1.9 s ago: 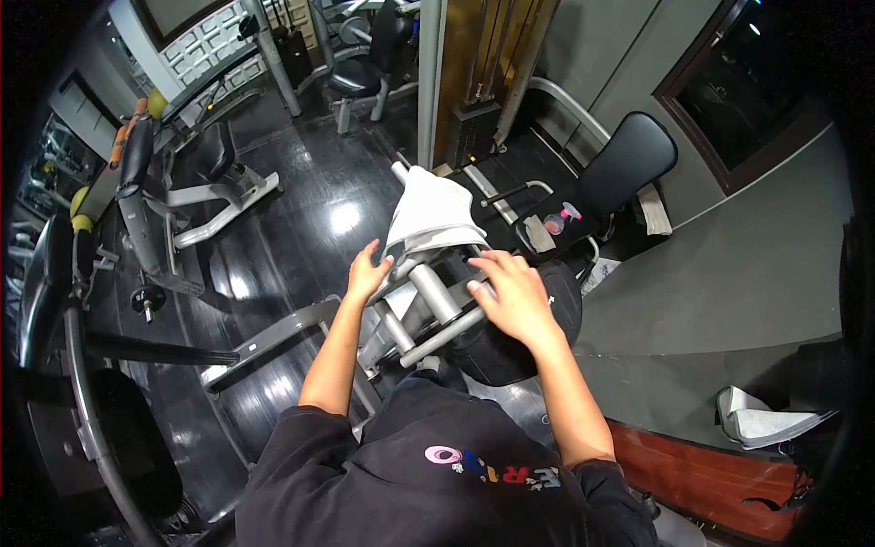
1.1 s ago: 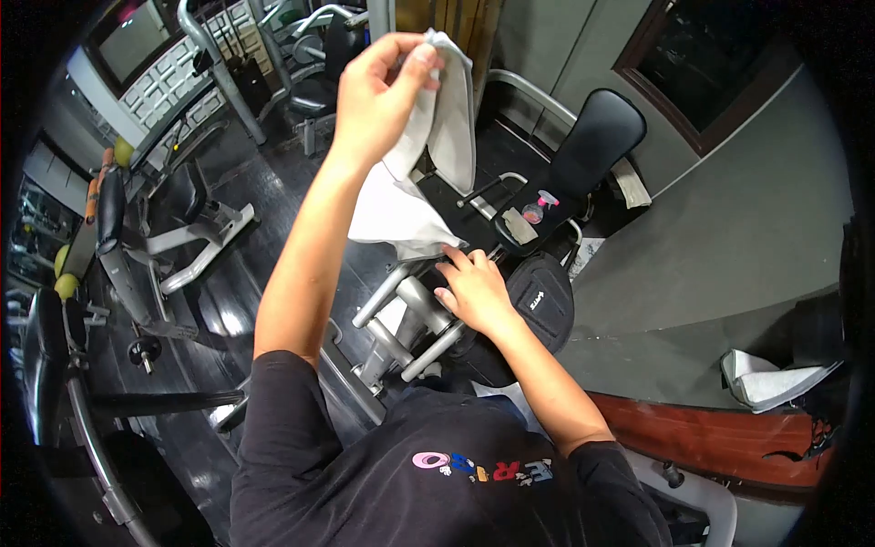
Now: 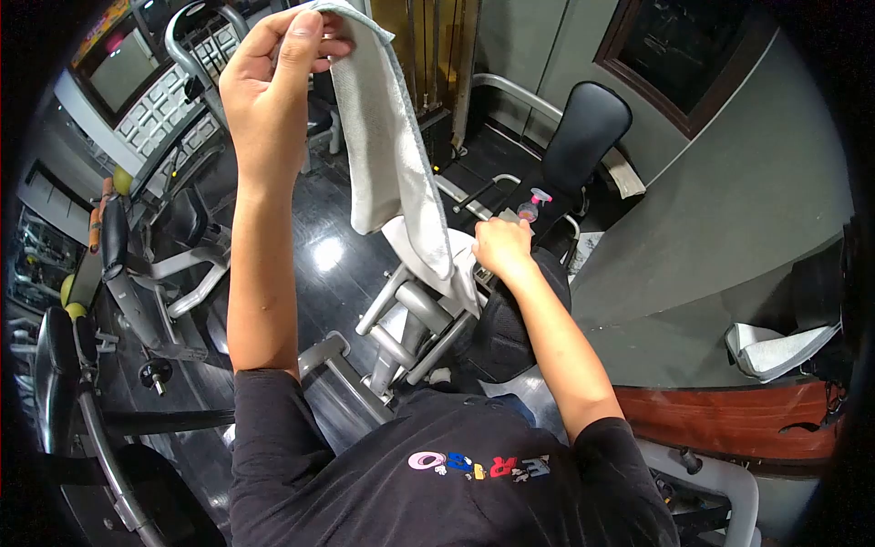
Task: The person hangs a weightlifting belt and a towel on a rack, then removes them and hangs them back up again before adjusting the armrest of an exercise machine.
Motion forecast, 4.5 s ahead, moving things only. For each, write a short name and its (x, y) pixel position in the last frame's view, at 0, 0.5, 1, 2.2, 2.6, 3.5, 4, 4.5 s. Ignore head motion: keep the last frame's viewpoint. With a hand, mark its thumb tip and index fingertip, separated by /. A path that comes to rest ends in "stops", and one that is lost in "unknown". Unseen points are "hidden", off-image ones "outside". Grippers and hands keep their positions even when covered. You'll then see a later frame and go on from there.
white towel with grey trim: (390, 150) (414, 154) (636, 277) (783, 368) (785, 313) (790, 347) stops
white towel with grey trim: (435, 263) (422, 255) (428, 253) (428, 253) (428, 253) (428, 253) (428, 253) (408, 242)
left hand: (293, 24)/(316, 20) (346, 11)/(357, 10) (770, 214)/(764, 191) unknown
right hand: (480, 247)/(486, 241) (461, 250)/(454, 232) (795, 266)/(792, 193) unknown

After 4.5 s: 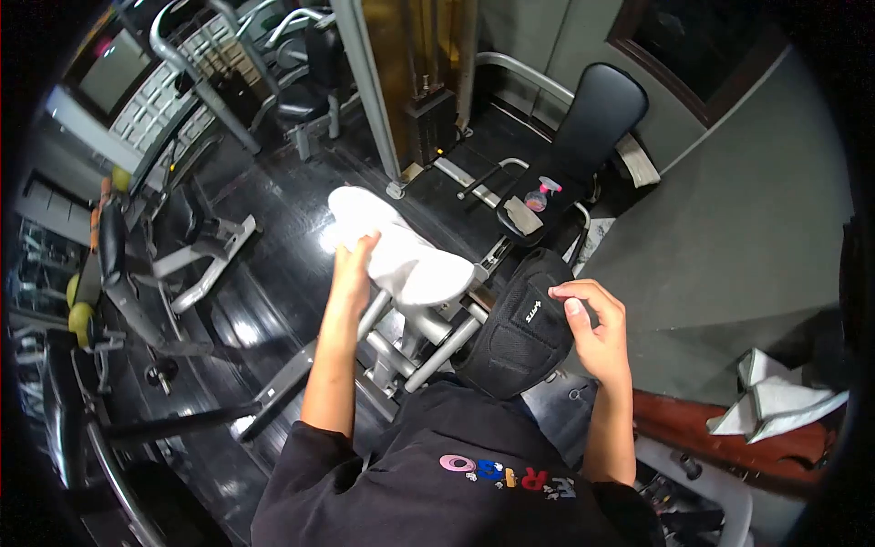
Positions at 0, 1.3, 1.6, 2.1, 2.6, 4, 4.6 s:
white towel with grey trim: (399, 256) (718, 450) (734, 461) (787, 380) (785, 371) (804, 397) (804, 397)
black weightlifting belt: (522, 325) hidden hidden hidden hidden (519, 332) (585, 355)
left hand: (374, 233)/(380, 226) (788, 458)/(786, 438) (795, 460)/(795, 450) unknown
right hand: (564, 305)/(557, 293) (765, 448)/(754, 449) (804, 468)/(810, 452) unknown

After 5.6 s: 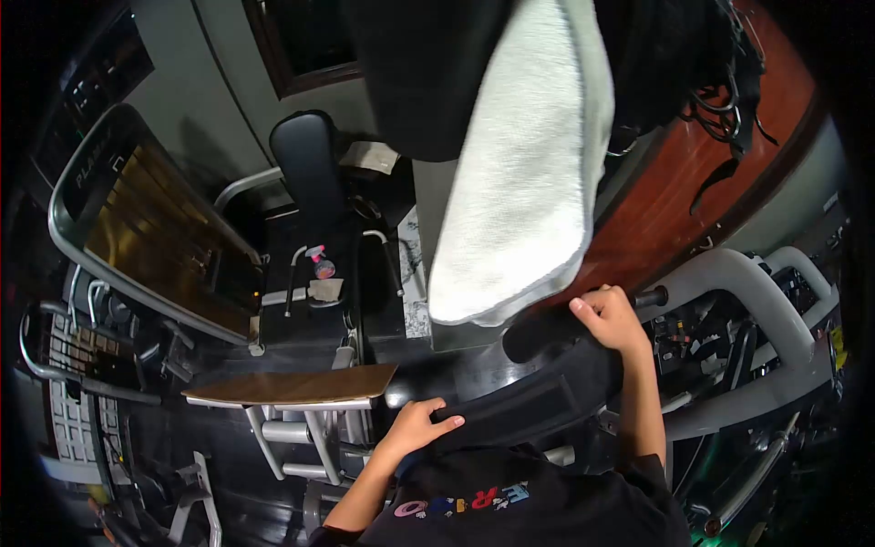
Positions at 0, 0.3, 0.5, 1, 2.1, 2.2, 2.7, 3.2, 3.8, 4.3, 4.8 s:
black weightlifting belt: (526, 394) (559, 385) (580, 385) (580, 379) (604, 366) (607, 363) (659, 334) (724, 304) (739, 383) (704, 424) (677, 377)
left hand: (463, 421)/(444, 414) (461, 413)/(448, 404) (473, 408)/(458, 406) (477, 378)/(487, 390) (541, 357)/(525, 361) (525, 353)/(510, 358) (499, 332)/(491, 341) (513, 344)/(514, 342) (536, 417)/(545, 402) (515, 434)/(537, 427) (607, 445)/(615, 420)
right hand: (573, 303)/(598, 316) (646, 283)/(659, 302) (678, 288)/(679, 314) (673, 321)/(667, 345) (681, 308)/(673, 333) (704, 295)/(695, 321) (801, 232)/(785, 261) unknown

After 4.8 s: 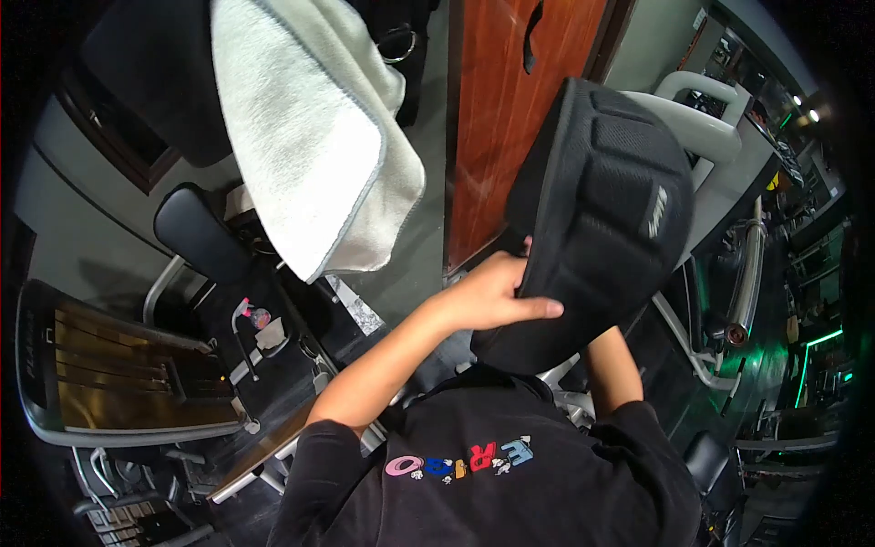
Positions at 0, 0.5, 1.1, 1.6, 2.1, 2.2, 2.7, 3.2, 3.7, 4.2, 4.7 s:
black weightlifting belt: (602, 219) (555, 260) (524, 263) (522, 249) (515, 229) (499, 211) (374, 155) (342, 106) (371, 110) (485, 171) (485, 171)
left hand: (557, 312)/(554, 286) (587, 175)/(588, 185) (477, 213)/(477, 217) (513, 243)/(503, 246) (584, 135)/(580, 113) (581, 77)/(579, 52) unknown
right hand: (561, 227)/(539, 224) (605, 339)/(545, 332) (600, 239)/(570, 215) (550, 265)/(537, 240) (643, 343)/(585, 318) (717, 294)/(682, 246) unknown

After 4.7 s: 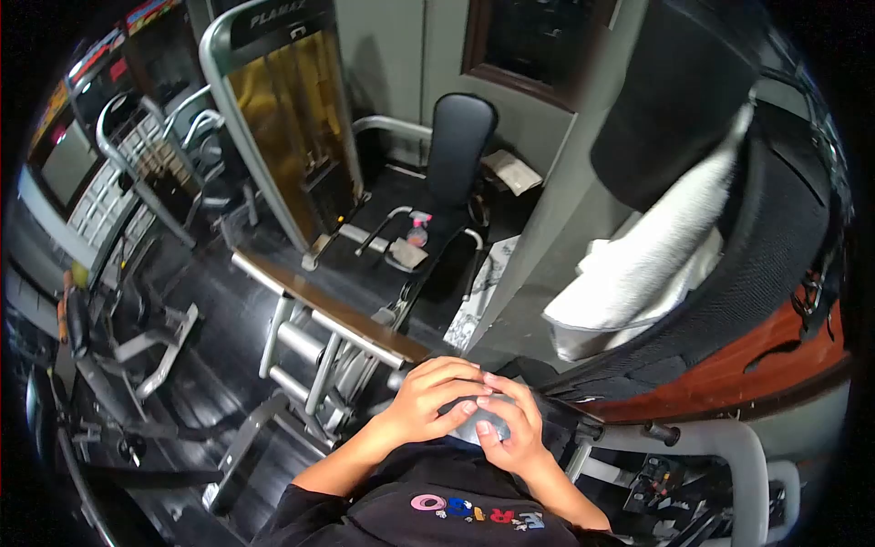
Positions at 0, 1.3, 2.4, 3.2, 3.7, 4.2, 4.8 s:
left hand: (478, 407)/(485, 390) (317, 439)/(309, 447) (266, 418)/(268, 417) (201, 393)/(207, 395) (182, 384)/(188, 384) (177, 343)/(182, 344) (215, 265)/(220, 267)
right hand: (477, 421)/(481, 399) (322, 344)/(321, 325) (291, 307)/(286, 281) (286, 287)/(305, 289) (288, 289)/(306, 292) (291, 293)/(304, 294) (288, 278)/(301, 281)

